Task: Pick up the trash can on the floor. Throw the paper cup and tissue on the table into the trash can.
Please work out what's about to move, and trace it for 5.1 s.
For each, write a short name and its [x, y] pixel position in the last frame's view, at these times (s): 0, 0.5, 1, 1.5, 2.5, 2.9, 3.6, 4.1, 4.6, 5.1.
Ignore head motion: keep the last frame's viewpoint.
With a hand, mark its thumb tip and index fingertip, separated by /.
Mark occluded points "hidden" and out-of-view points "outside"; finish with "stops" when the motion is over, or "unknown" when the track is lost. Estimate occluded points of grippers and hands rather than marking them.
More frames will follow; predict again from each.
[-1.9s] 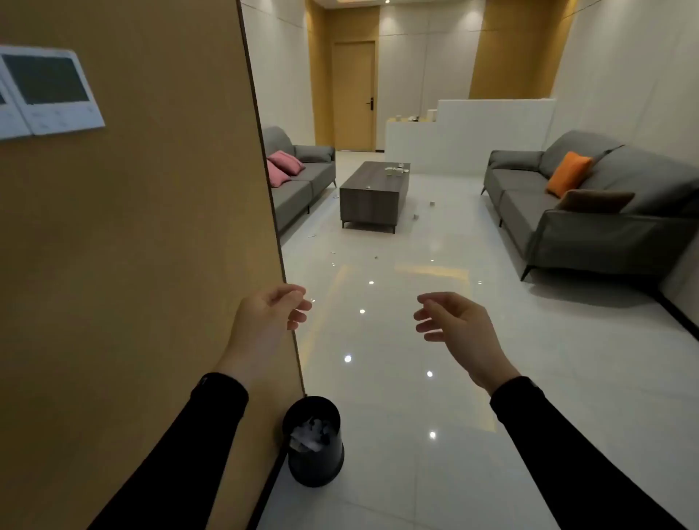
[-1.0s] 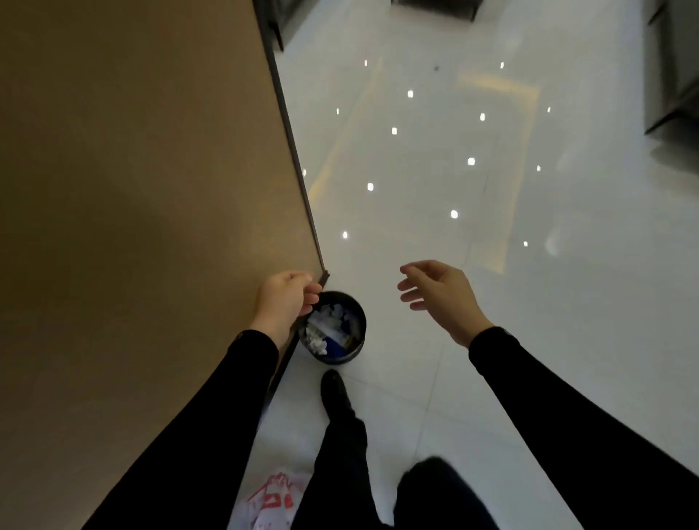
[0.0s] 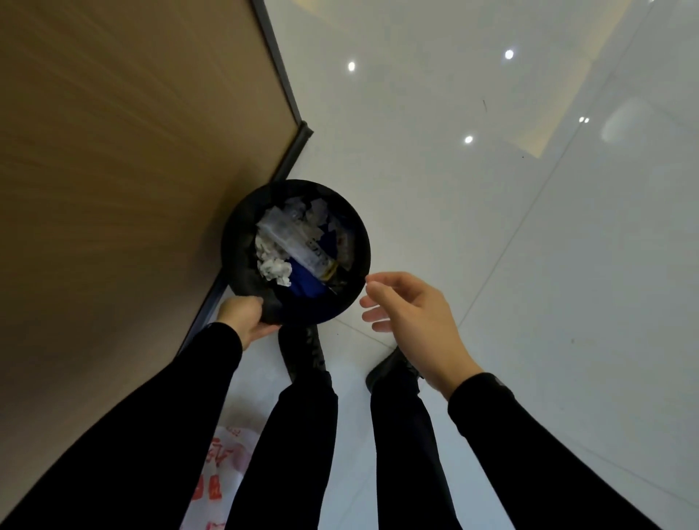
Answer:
black trash can: [296, 254] [363, 136] hidden hidden hidden hidden hidden hidden hidden hidden
left hand: [267, 300]/[267, 297] [276, 219]/[288, 238] unknown
right hand: [369, 283]/[360, 280] [571, 222]/[535, 252] unknown

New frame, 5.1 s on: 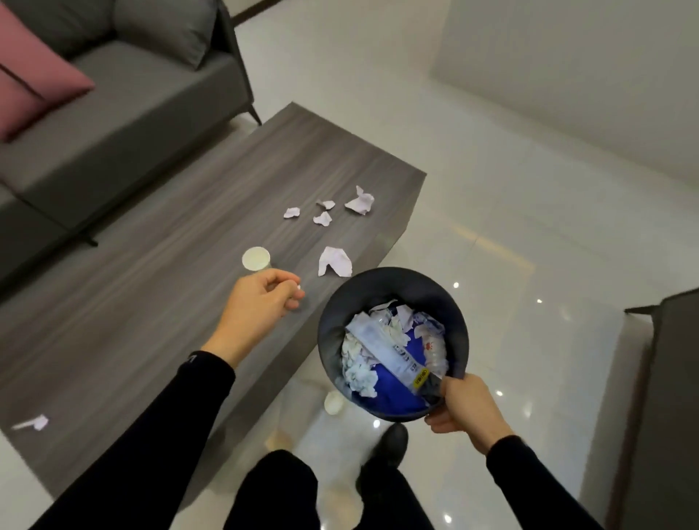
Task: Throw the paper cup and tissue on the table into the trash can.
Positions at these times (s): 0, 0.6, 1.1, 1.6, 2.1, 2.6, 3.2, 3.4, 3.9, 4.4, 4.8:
black trash can: [393, 344] [372, 339] [360, 336] [369, 336] [381, 344] [375, 339] stops
blue paper cup: [287, 293] [287, 293] [285, 289] [353, 322] [378, 342] stops
green paper cup: [257, 260] [257, 260] [257, 260] [257, 260] [257, 260] [257, 260] [312, 275] [375, 314] [372, 320] stops
large creased white tissue: [334, 261] [334, 261] [334, 261] [334, 261] [334, 261] [334, 261] [334, 261] [334, 261] [327, 259] [334, 229] [340, 205]
large crumpled white tissue: [359, 201] [359, 201] [359, 201] [359, 201] [359, 201] [359, 201] [359, 201] [359, 201] [359, 201] [358, 198] [336, 195]
left hand: [290, 284]/[301, 285] [301, 304]/[306, 298] [295, 305]/[299, 300] [356, 335]/[361, 330] [360, 353]/[366, 349] [287, 258]/[286, 254] [300, 270]/[295, 268] [357, 306]/[356, 300] [312, 264]/[313, 263] [293, 252]/[295, 258] [277, 256]/[280, 260]
right hand: [440, 388]/[428, 391] [401, 369]/[393, 369] [389, 362]/[381, 357] [393, 360]/[389, 354] [397, 368]/[394, 370] [368, 295]/[361, 292] [373, 269]/[367, 263] [409, 265]/[404, 257] [317, 263]/[326, 247] [357, 186]/[360, 188] [336, 187]/[336, 181]

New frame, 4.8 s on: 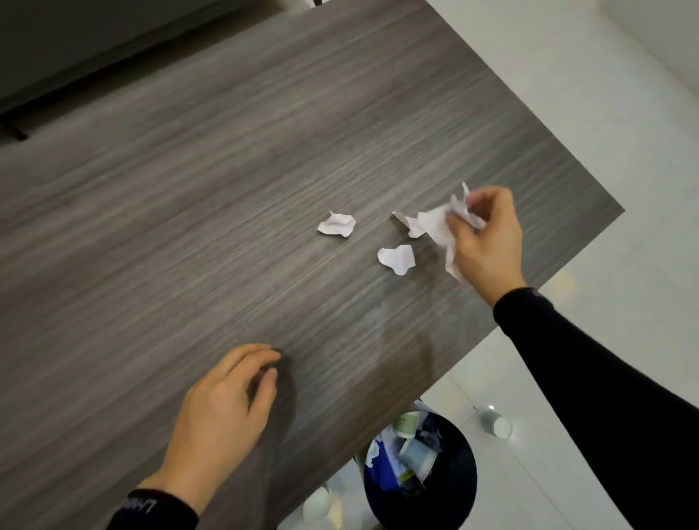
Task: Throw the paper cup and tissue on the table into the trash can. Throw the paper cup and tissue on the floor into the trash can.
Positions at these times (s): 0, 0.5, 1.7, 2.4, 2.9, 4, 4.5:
large creased white tissue: [452, 257] [410, 283] [426, 384] [439, 485] [398, 478] stops
large crumpled white tissue: [446, 222] [398, 255] [431, 366] hidden hidden hidden hidden
small white tissue scrap: [396, 259] [383, 248] hidden hidden hidden hidden hidden
left hand: [275, 370]/[282, 363] [246, 373]/[258, 363] [305, 389]/[316, 358] outside/[437, 509] [401, 477]/[414, 459] outside outside
right hand: [457, 211]/[466, 199] [396, 257]/[383, 247] [406, 380]/[415, 376] [452, 495]/[447, 487] [466, 468]/[465, 458] outside outside

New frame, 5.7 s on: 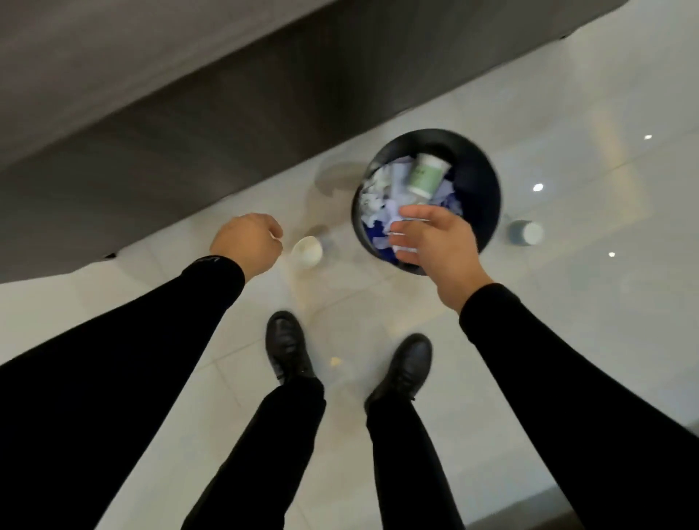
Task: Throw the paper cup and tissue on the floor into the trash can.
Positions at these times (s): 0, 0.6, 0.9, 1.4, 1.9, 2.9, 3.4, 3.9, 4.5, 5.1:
black trash can: [426, 201] [426, 201] [426, 201] [426, 201] [426, 201] [426, 201] [426, 201] [431, 202] outside hidden
blue paper cup: [307, 251] [306, 250] [311, 178] [396, 189] stops
blue paper cup: [525, 233] [525, 233] [525, 233] [525, 233] [525, 233] [557, 157] [538, 38] stops
left hand: [273, 238]/[279, 232] [313, 287]/[306, 274] [329, 243]/[320, 204] [441, 249]/[448, 241] [578, 240]/[567, 231] [516, 253]/[513, 246] [388, 217]/[394, 211] [407, 229]/[412, 222] unknown
right hand: [399, 224]/[399, 211] [417, 226]/[412, 215] [430, 235]/[429, 223] [553, 252]/[544, 236] [607, 241]/[591, 228] [552, 171]/[564, 141] [478, 225]/[489, 242] [505, 241]/[487, 248] outside unknown

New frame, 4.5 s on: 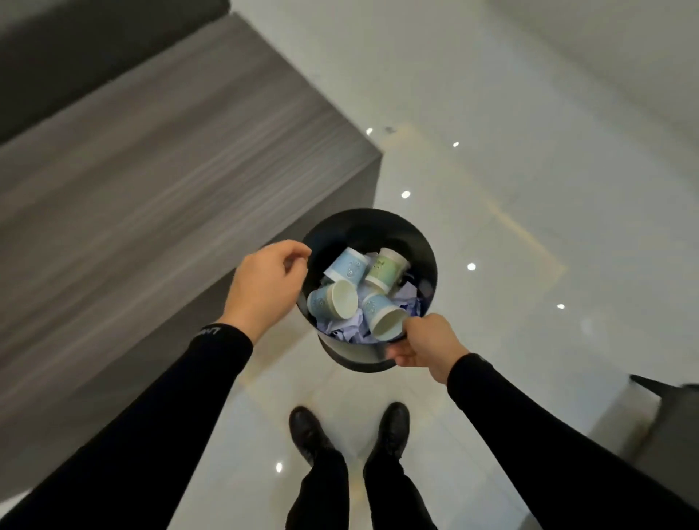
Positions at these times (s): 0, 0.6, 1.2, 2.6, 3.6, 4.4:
black trash can: [367, 286] [582, 141] [555, 6] outside [399, 78] [399, 78]
left hand: [299, 259]/[312, 253] outside outside outside [368, 35]/[368, 40] [325, 122]/[311, 122]
right hand: [405, 329]/[393, 329] outside/[688, 155] outside outside [409, 16]/[416, 30] [380, 126]/[374, 131]

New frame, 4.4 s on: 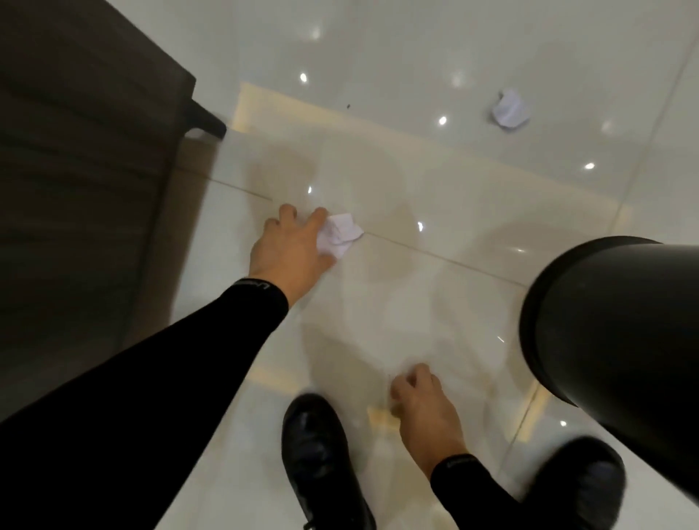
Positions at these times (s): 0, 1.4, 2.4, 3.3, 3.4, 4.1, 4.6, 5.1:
black trash can: [623, 350] [623, 350] [623, 350] outside outside outside outside outside
crumpled white tissue ball: [340, 234] [336, 318] hidden hidden hidden hidden hidden hidden
left hand: [330, 253]/[319, 209] [347, 331]/[320, 363] outside unknown
right hand: [405, 409]/[391, 386] [485, 174]/[487, 176] outside unknown

